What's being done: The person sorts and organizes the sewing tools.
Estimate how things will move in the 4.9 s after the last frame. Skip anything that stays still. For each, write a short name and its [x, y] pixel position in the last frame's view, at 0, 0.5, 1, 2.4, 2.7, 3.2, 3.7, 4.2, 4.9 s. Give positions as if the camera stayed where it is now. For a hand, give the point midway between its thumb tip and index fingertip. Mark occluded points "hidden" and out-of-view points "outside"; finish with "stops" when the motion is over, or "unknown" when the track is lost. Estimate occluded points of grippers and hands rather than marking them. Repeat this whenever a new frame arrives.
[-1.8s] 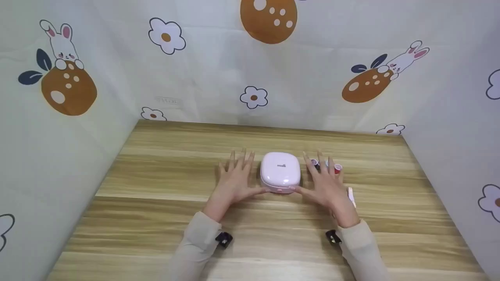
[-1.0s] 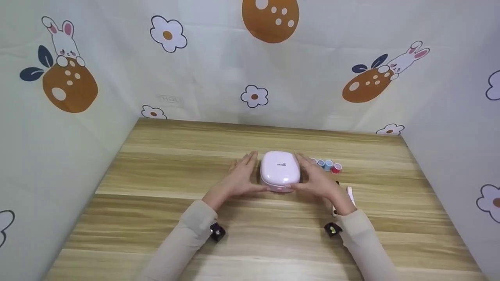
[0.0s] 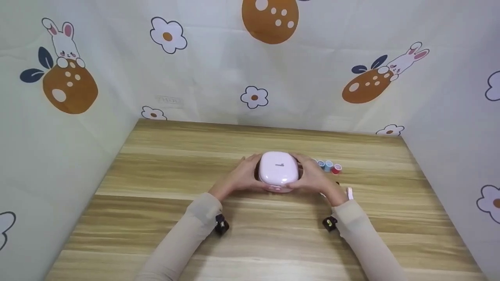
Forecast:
right hand: [284, 171] [284, 171] [284, 169] [286, 166] [287, 160] [289, 153] [287, 148] [287, 142] [284, 132]

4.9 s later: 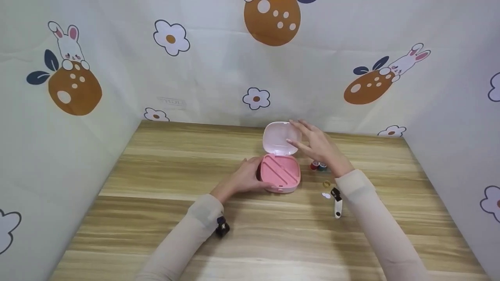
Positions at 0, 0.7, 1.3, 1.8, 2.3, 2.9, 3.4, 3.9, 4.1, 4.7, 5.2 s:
pink insert tray: [280, 171] [280, 171] [280, 171] [280, 171] [280, 171] [280, 171] [279, 171] [281, 169] [284, 167] [295, 165] [305, 160]
right hand: [286, 133] [287, 130] [292, 141] [287, 160] [281, 171] [280, 176] [280, 175] [282, 171] [285, 169] [297, 168] [308, 164]

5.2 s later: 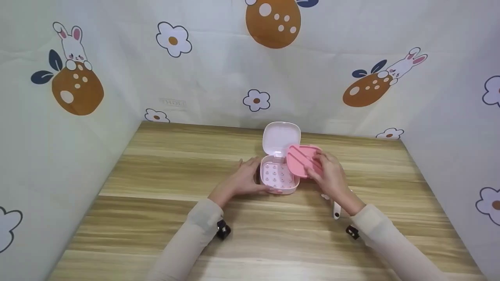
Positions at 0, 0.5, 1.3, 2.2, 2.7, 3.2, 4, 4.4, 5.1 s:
pink insert tray: [305, 161] [318, 155] [345, 149] [350, 154] stops
right hand: [307, 165] [321, 159] [348, 152] [353, 157] [353, 161] [353, 162] [347, 161] [344, 165] [338, 172]

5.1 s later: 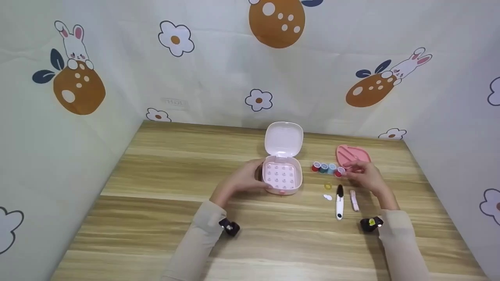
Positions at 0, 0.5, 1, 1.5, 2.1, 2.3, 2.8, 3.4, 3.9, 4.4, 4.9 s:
red thread spool: [340, 172] [340, 171] [341, 170] [342, 165] [336, 161] [333, 160] [325, 159] [315, 159] [307, 159] [299, 160] [294, 162]
right hand: [341, 172] [340, 173] [340, 172] [342, 166] [337, 162] [333, 162] [326, 160] [314, 160] [306, 161] [298, 161] [292, 162]

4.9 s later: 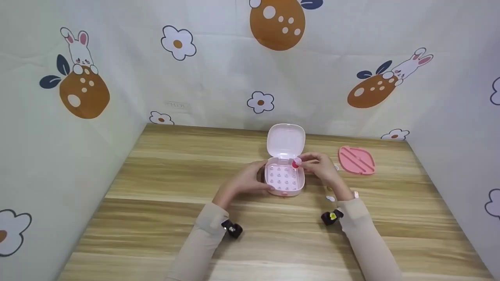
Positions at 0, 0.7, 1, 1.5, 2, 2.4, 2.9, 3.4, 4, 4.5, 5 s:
right hand: [295, 163] [293, 167] [292, 167] [291, 168] [293, 167] [298, 166] [305, 166] [315, 164] [326, 163] [331, 164] [335, 167]

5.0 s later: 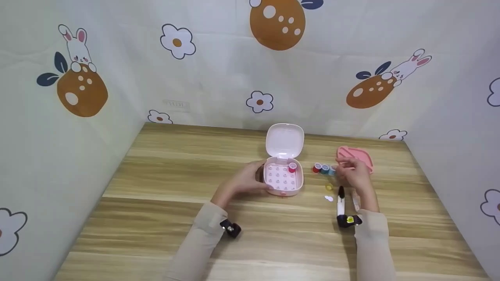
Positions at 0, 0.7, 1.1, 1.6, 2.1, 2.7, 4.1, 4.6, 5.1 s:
light blue thread spool: [332, 170] [332, 170] [333, 169] [333, 169] [334, 166] [333, 163] [314, 161] [307, 158] [298, 158]
right hand: [334, 167] [333, 170] [331, 170] [333, 170] [334, 168] [334, 164] [314, 162] [307, 159] [299, 158]

